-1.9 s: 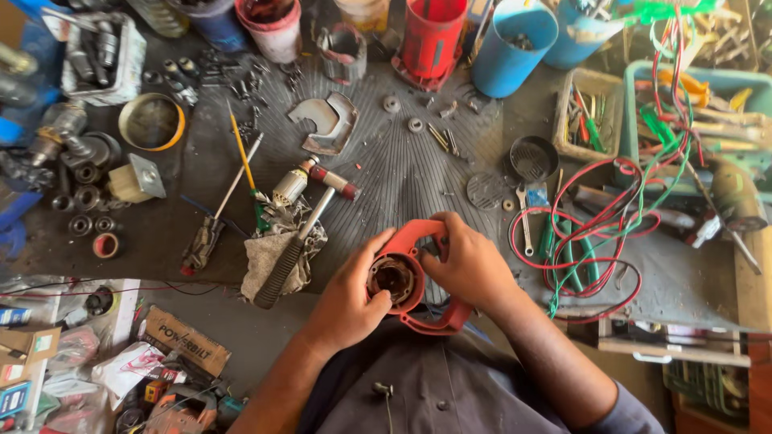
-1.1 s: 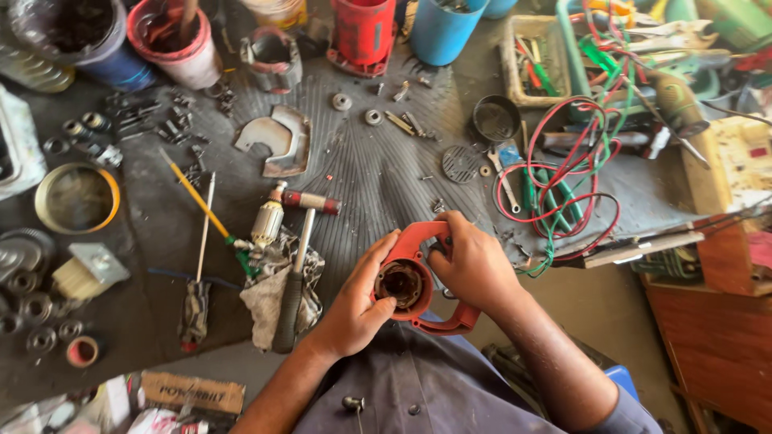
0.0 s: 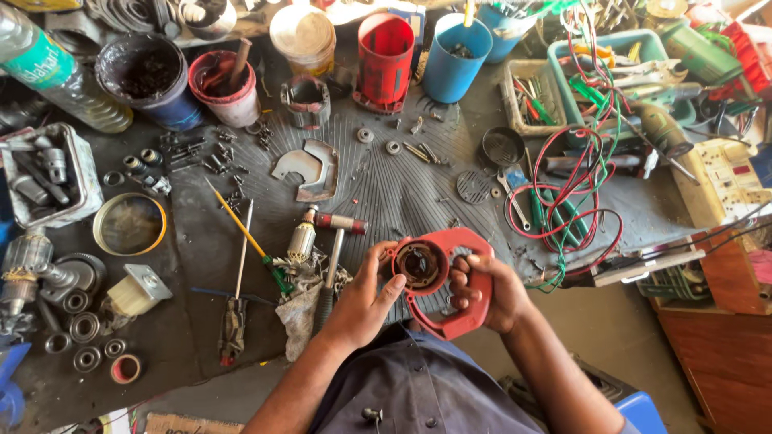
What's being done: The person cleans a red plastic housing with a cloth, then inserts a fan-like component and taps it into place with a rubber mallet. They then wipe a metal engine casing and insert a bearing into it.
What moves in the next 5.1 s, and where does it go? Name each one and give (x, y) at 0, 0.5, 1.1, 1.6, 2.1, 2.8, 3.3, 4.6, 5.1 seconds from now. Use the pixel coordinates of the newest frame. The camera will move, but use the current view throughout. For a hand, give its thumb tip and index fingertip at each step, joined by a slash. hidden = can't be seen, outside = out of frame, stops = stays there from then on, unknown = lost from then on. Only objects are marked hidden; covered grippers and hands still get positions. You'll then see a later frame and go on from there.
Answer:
red plastic motor housing: (442, 280) (442, 291) (424, 271) (413, 261) (414, 260) (405, 264) (394, 267) (420, 286) (421, 295)
dirty white cloth: (306, 304) (306, 304) (306, 304) (239, 292) (191, 289) (433, 240) (442, 216) (457, 265) (435, 265)
left hand: (403, 278)/(393, 245) (401, 282)/(395, 247) (321, 306)/(320, 287) (196, 288)/(195, 288) (165, 278)/(182, 273) (425, 288)/(382, 255) (417, 288)/(385, 261) (439, 343)/(411, 299) (453, 335)/(422, 316)
right hand: (473, 260)/(466, 267) (465, 280)/(463, 284) (416, 316)/(415, 298) (392, 315)/(397, 278) (425, 309)/(427, 285) (435, 268)/(431, 231) (407, 247)/(402, 221) (467, 271)/(443, 249) (438, 261)/(424, 254)

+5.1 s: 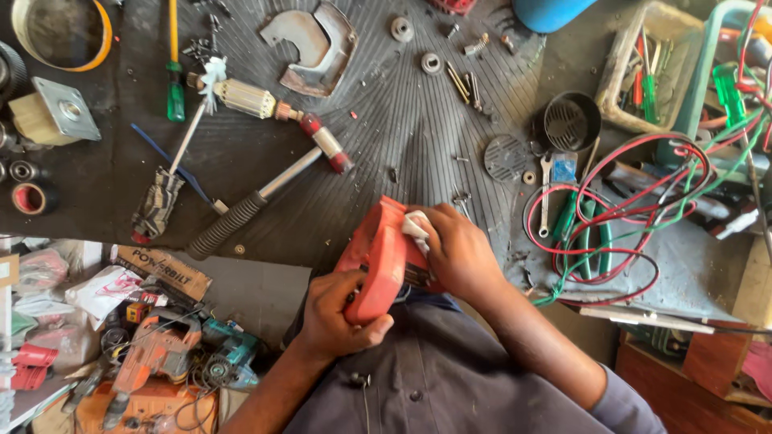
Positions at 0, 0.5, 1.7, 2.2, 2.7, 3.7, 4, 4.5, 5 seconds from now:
red plastic motor housing: (381, 259) (383, 261) (397, 261) (396, 263) (393, 266) (401, 242) (395, 246) (391, 238) (396, 232)
dirty white cloth: (416, 229) (419, 238) (566, 202) (583, 204) stops
red-tipped mallet with black grip: (270, 189) (270, 189) (270, 189) (270, 189) (270, 189) (270, 189) (270, 189) (280, 204) (287, 174)
left hand: (394, 319)/(372, 281) (393, 328)/(368, 291) (394, 324)/(371, 286) (397, 329)/(372, 292) (397, 331)/(368, 300) (387, 288)/(382, 260) (357, 283)/(351, 251) (259, 246)/(246, 218) (269, 215)/(281, 192)
right hand: (421, 227)/(411, 210) (411, 242)/(408, 218) (545, 197)/(551, 185) (469, 177)/(455, 168) (400, 194)/(386, 166) (417, 282)/(439, 222) (411, 275)/(441, 217) (407, 269)/(416, 258) (353, 314)/(363, 315)

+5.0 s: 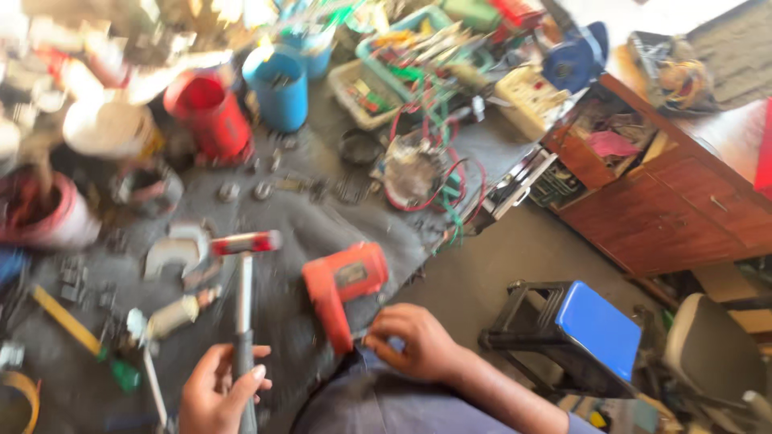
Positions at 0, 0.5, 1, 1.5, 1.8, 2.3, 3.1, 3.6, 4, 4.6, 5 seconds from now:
red plastic motor housing: (343, 283) (343, 283) (343, 283) (343, 283) (343, 283) (343, 283) (343, 283) (332, 284) (332, 284) (332, 304) (357, 282)
red-tipped mallet with black grip: (244, 332) (442, 247) (514, 181) (496, 148) (491, 144) (494, 141) (482, 152) stops
left hand: (259, 369)/(252, 349) (436, 293)/(428, 261) (492, 216)/(480, 204) (442, 245)/(434, 236) (462, 230)/(454, 220) (471, 241)/(462, 229) (377, 277)/(376, 267) (328, 352)/(310, 332) (330, 378)/(316, 343) (173, 355)/(99, 314) (166, 350)/(129, 311)
right hand: (368, 345)/(373, 339) (442, 334)/(414, 299) (497, 224)/(472, 222) (495, 184)/(473, 190) (480, 174)/(479, 184) (474, 189)/(481, 158) (435, 225)/(441, 191) (364, 280)/(359, 258) (341, 307)/(333, 273) (349, 297)/(322, 277) (378, 234)/(363, 253)

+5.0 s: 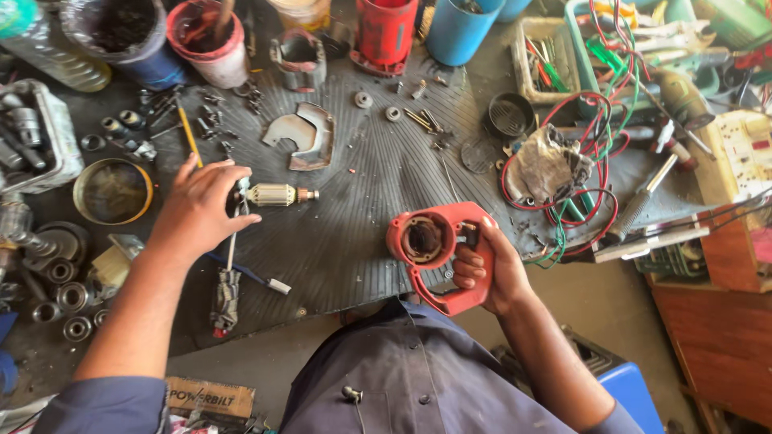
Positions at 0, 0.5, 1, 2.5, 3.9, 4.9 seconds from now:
red plastic motor housing: (440, 253) (433, 269) stops
motor armature with white fan: (273, 194) (310, 220) (307, 235) (69, 188) (94, 190) (325, 243)
left hand: (259, 218)/(247, 170) (308, 246)/(297, 200) (315, 252)/(291, 213) (84, 198)/(38, 160) (84, 187)/(30, 153) (337, 260)/(329, 209)
right hand: (487, 221)/(462, 231) (479, 238)/(459, 261) (475, 236)/(456, 256) (475, 228)/(461, 250) (478, 231)/(461, 251) (481, 233)/(465, 255)

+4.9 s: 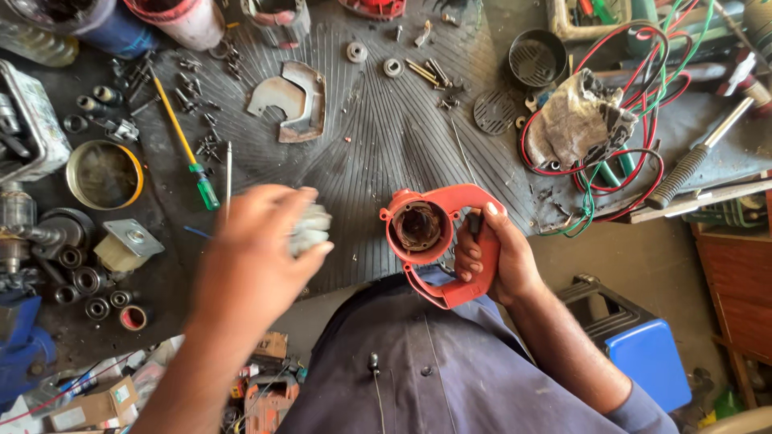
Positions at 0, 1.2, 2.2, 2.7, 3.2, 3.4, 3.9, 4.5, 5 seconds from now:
red plastic motor housing: (442, 240) (452, 239) (443, 221) (455, 224) (450, 222) (451, 224) (450, 220) (464, 219) (421, 227)
red-tipped mallet with black grip: (707, 146) (707, 146) (707, 146) (707, 146) (766, 200) (726, 262) (273, 235) (362, 235) (358, 220)
motor armature with white fan: (310, 229) (442, 229) (419, 221) (422, 220) (421, 217) (422, 217) (411, 220) hidden hidden
left hand: (325, 246)/(311, 192) (442, 261)/(450, 197) (401, 229)/(397, 196) (421, 242)/(414, 195) (440, 246)/(399, 183) (428, 247)/(387, 183) (304, 224)/(293, 200) (399, 274)/(379, 229) (418, 254)/(374, 222)
right hand: (494, 204)/(475, 229) (491, 199)/(469, 223) (497, 165)/(481, 184) (674, 156)/(728, 157) (719, 200)/(711, 220) (674, 268)/(670, 260) (403, 285)/(419, 213) (500, 232)/(488, 183) (452, 229)/(431, 215)

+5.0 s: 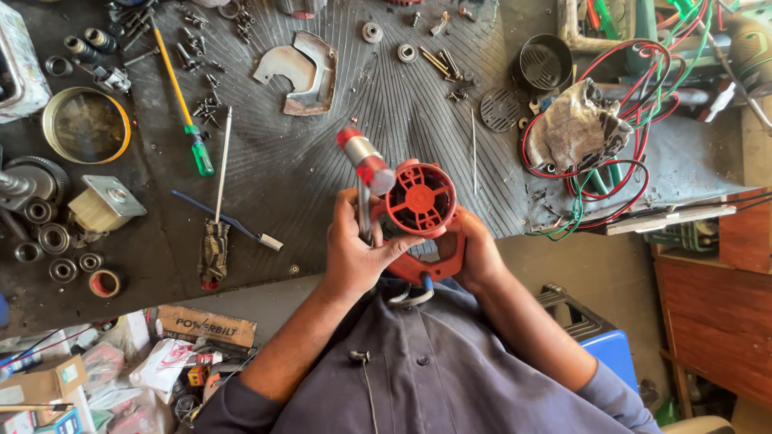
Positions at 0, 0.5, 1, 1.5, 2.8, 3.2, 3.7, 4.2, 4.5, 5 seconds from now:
red plastic motor housing: (421, 215) (436, 221) (430, 206) (427, 206) (415, 207) stops
red-tipped mallet with black grip: (364, 199) (393, 205) (348, 190) (410, 206) (380, 231) (403, 208) (302, 284) (391, 246) (393, 216) (383, 211)
left hand: (419, 239)/(377, 203) (424, 245)/(390, 200) (354, 200)/(358, 179) (350, 243)/(381, 195) (332, 270)/(333, 265) (378, 219)/(405, 197) (308, 245)/(343, 222) (337, 239)/(398, 206) (342, 245)/(398, 210) (336, 241)/(387, 199)
right hand: (450, 220)/(430, 205) (456, 249)/(479, 170) (419, 223)/(443, 156) (410, 223)/(432, 155) (404, 237)/(427, 163) (401, 241)/(420, 169) (401, 238)/(422, 166) (399, 244)/(418, 164) (400, 229)/(421, 159) (400, 233)/(419, 164)

